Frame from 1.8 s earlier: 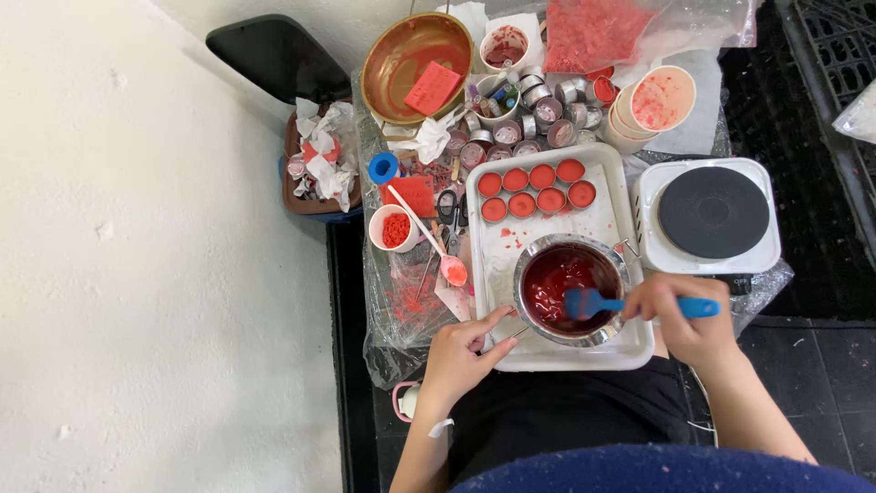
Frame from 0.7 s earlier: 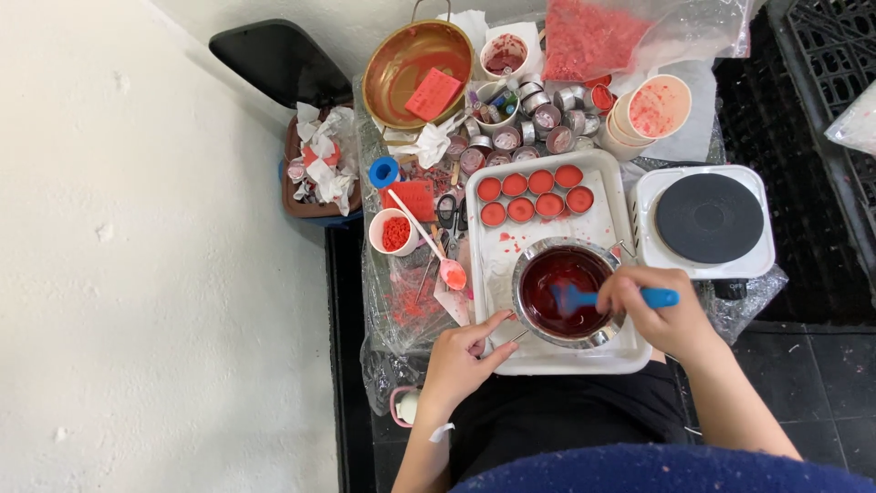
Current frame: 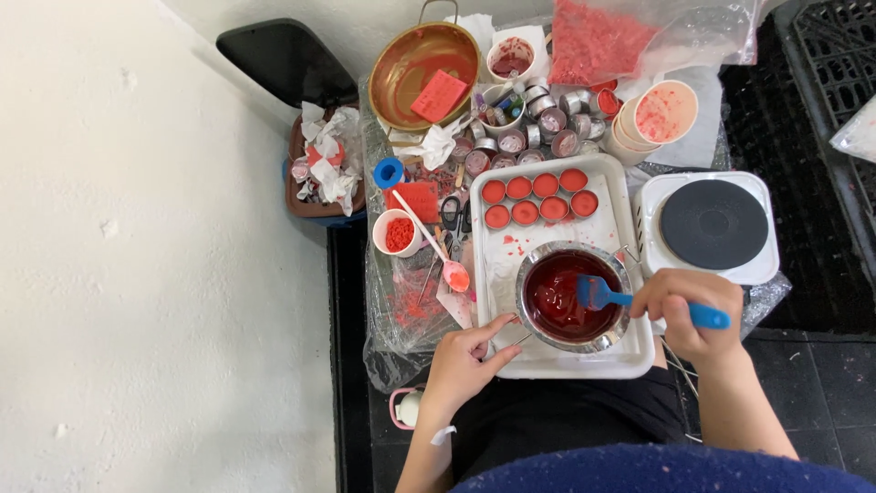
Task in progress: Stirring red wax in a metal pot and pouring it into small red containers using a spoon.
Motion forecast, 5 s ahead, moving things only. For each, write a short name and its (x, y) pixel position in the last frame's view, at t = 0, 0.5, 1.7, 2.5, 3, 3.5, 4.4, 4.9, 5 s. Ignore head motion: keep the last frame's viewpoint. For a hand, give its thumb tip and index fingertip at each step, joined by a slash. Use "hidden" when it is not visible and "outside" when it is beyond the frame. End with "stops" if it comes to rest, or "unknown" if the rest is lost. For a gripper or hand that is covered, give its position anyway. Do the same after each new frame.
blue silicone spatula: (643, 303) (672, 311) (640, 268) (645, 279) (641, 299) (627, 319) (675, 304) (648, 320) (650, 326)
right hand: (668, 287)/(655, 316) (730, 326)/(700, 318) (639, 281)/(640, 260) (655, 288)/(654, 276) (656, 316)/(653, 304) (642, 327)/(632, 326) (716, 317)/(699, 315) (647, 345)/(659, 324) (653, 338)/(661, 326)

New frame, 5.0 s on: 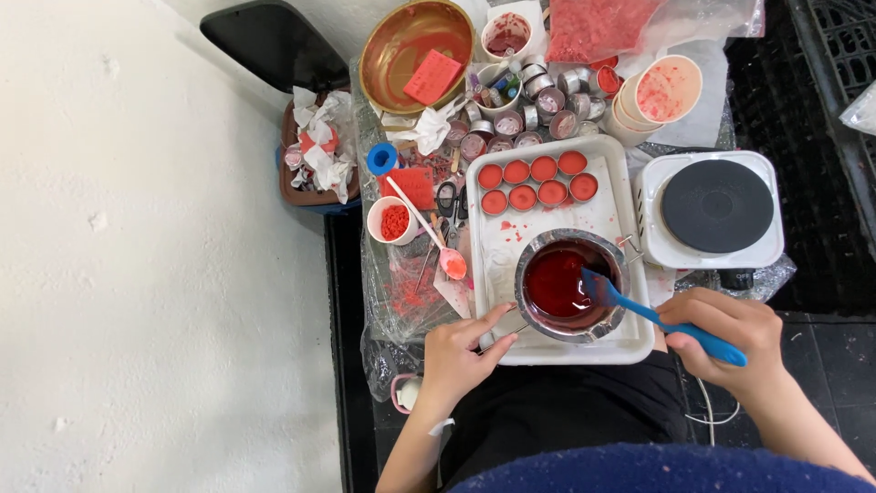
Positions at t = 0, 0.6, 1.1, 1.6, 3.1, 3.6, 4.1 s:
blue silicone spatula: (653, 316) (631, 306) (655, 309) (629, 305) (568, 280) (599, 304) (600, 301)
right hand: (656, 329)/(665, 316) (659, 295)/(648, 303) (680, 293)/(664, 317) (649, 290)/(636, 314) (573, 282)/(563, 279) (607, 329)/(605, 321) (608, 311)/(601, 317)

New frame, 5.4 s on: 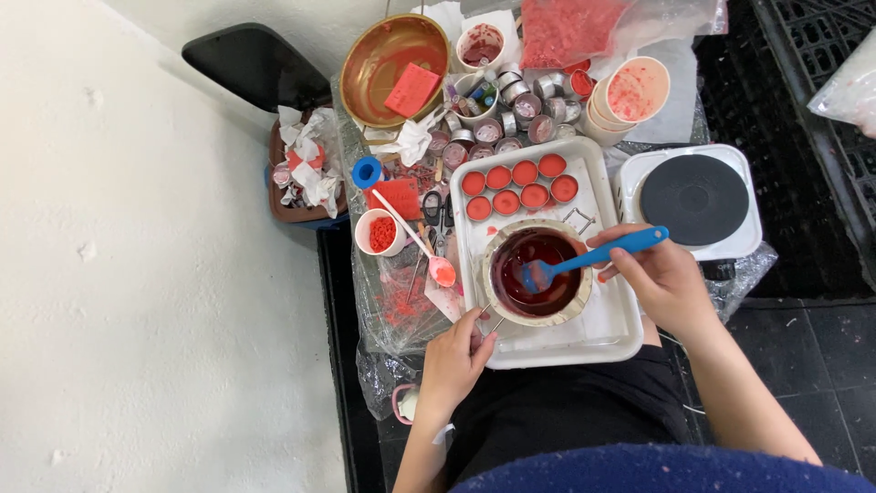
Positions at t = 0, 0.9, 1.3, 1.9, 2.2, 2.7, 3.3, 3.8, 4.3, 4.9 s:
blue silicone spatula: (591, 257) (587, 249) (584, 272) (600, 275) (603, 274) (605, 262) (594, 250) (561, 246) stops
steel melting pot with wire handle: (535, 273) (532, 273) (531, 275) (547, 285) (548, 285) (549, 286) (548, 282) (549, 283) stops
left hand: (495, 336)/(484, 315) (489, 332)/(476, 317) (484, 330)/(473, 299) (495, 342)/(485, 309) (494, 343)/(485, 309) (502, 345)/(493, 318) (520, 360)/(514, 329) (483, 312)/(479, 300) (468, 163)/(462, 149) (483, 250)/(475, 230)
right hand: (616, 252)/(604, 235) (624, 243)/(611, 227) (609, 260)/(606, 275) (627, 255)/(620, 277) (627, 237)/(622, 266) (637, 230)/(623, 252) (648, 240)/(665, 192) (634, 228)/(673, 177) (590, 307)/(612, 292) (513, 386)/(528, 372)

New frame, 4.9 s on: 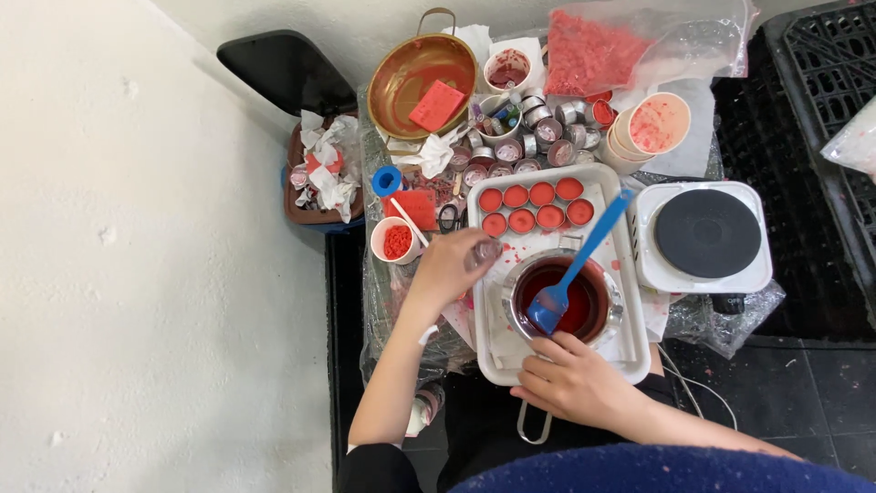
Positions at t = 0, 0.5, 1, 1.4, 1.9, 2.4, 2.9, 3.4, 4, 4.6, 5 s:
small metal tealight cup: (485, 252) (501, 269) stops
small metal tealight cup: hidden hidden hidden hidden (519, 240) (531, 257) stops
small metal tealight cup: hidden hidden hidden hidden (540, 226) (554, 247) stops
small metal tealight cup: (561, 153) (561, 153) (561, 153) (561, 153) (561, 153) (561, 153) (561, 153) (557, 153) (556, 150) (599, 235) (576, 251)
left hand: (494, 260)/(487, 240) (495, 253)/(494, 227) (484, 165)/(490, 147) (476, 170)/(486, 156) (521, 234)/(510, 226) (525, 247)/(528, 235) (519, 222)/(525, 214) (512, 179)/(513, 156) (525, 180)/(526, 156) (537, 258)/(538, 240) (504, 314)/(492, 335)
right hand: (516, 395)/(531, 382) (537, 402)/(568, 399) (552, 263)/(546, 246) (504, 163)/(490, 138) (545, 221)/(544, 225) (560, 233)/(564, 230) (555, 236)/(550, 237) (557, 151)/(561, 140) (567, 163)/(568, 158) (615, 239)/(615, 233) (589, 248)/(573, 229)

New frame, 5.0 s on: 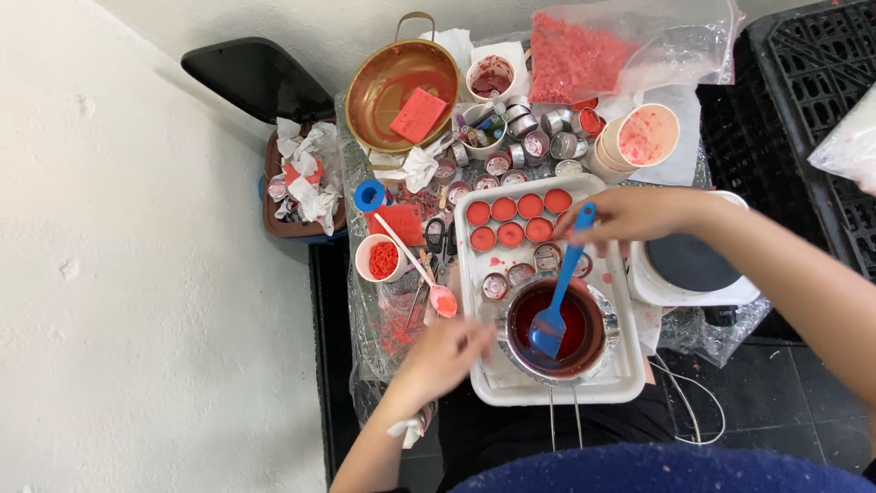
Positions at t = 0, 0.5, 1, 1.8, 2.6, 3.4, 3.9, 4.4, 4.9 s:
blue silicone spatula: (564, 278) (586, 303) (589, 343) (563, 277) (530, 292) (518, 287) (523, 181) (426, 117) (421, 119)
steel melting pot with wire handle: (557, 327) (545, 323) (542, 328) (472, 276) (429, 272) (436, 260) (416, 257) (401, 252) (401, 249)
long white wax-stained spoon: (415, 262) (415, 262) (415, 262) (415, 262) (415, 262) (415, 262) (415, 262) (415, 262) (464, 265)
left hand: (496, 333)/(485, 354) (547, 412)/(567, 399) (527, 406)/(528, 403) (480, 357)/(479, 356) (446, 343)/(450, 340) (448, 330)/(448, 332) (431, 327)/(434, 328) (419, 319)/(423, 319) (419, 316)/(424, 318)
right hand: (579, 262)/(563, 242) (612, 305)/(604, 293) (610, 350)/(604, 329) (592, 275)/(591, 264) (579, 297)/(580, 286) (585, 303)/(578, 297) (623, 156)/(596, 165) (451, 149)/(461, 132) (470, 243)/(467, 235)

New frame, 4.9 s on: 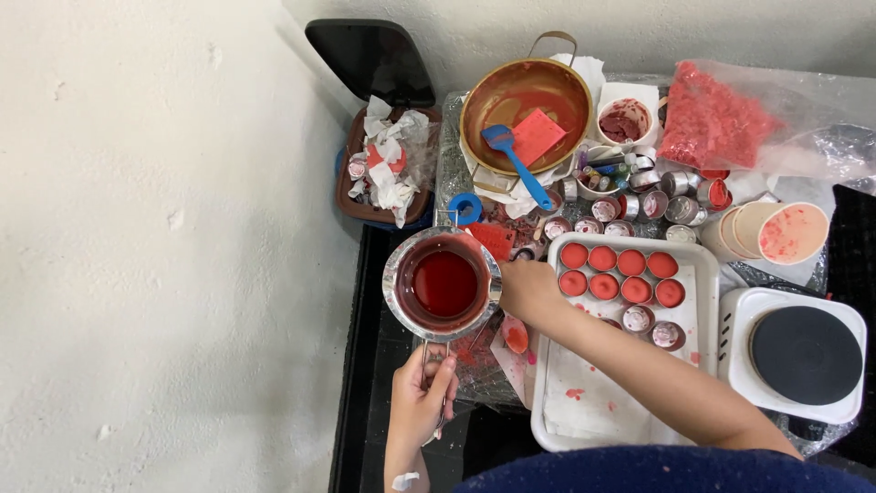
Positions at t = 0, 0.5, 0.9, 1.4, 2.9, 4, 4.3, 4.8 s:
steel melting pot with wire handle: (442, 283) (458, 298) (480, 322) (489, 332) (471, 333) stops
long white wax-stained spoon: (504, 312) (593, 277) (653, 363) (569, 367) (600, 365) (596, 379) (596, 384) (587, 409)
left hand: (451, 358)/(455, 359) (462, 375)/(466, 377) (483, 399)/(484, 397) (489, 412)/(489, 408) (478, 407)/(477, 407) (476, 404)/(474, 406) stops
right hand: (508, 285)/(506, 276) (576, 275)/(571, 273) (644, 338)/(650, 332) (574, 358)/(573, 348) (615, 343)/(604, 342) (605, 371)/(602, 365) (605, 376)/(599, 367) (589, 399)/(587, 387)

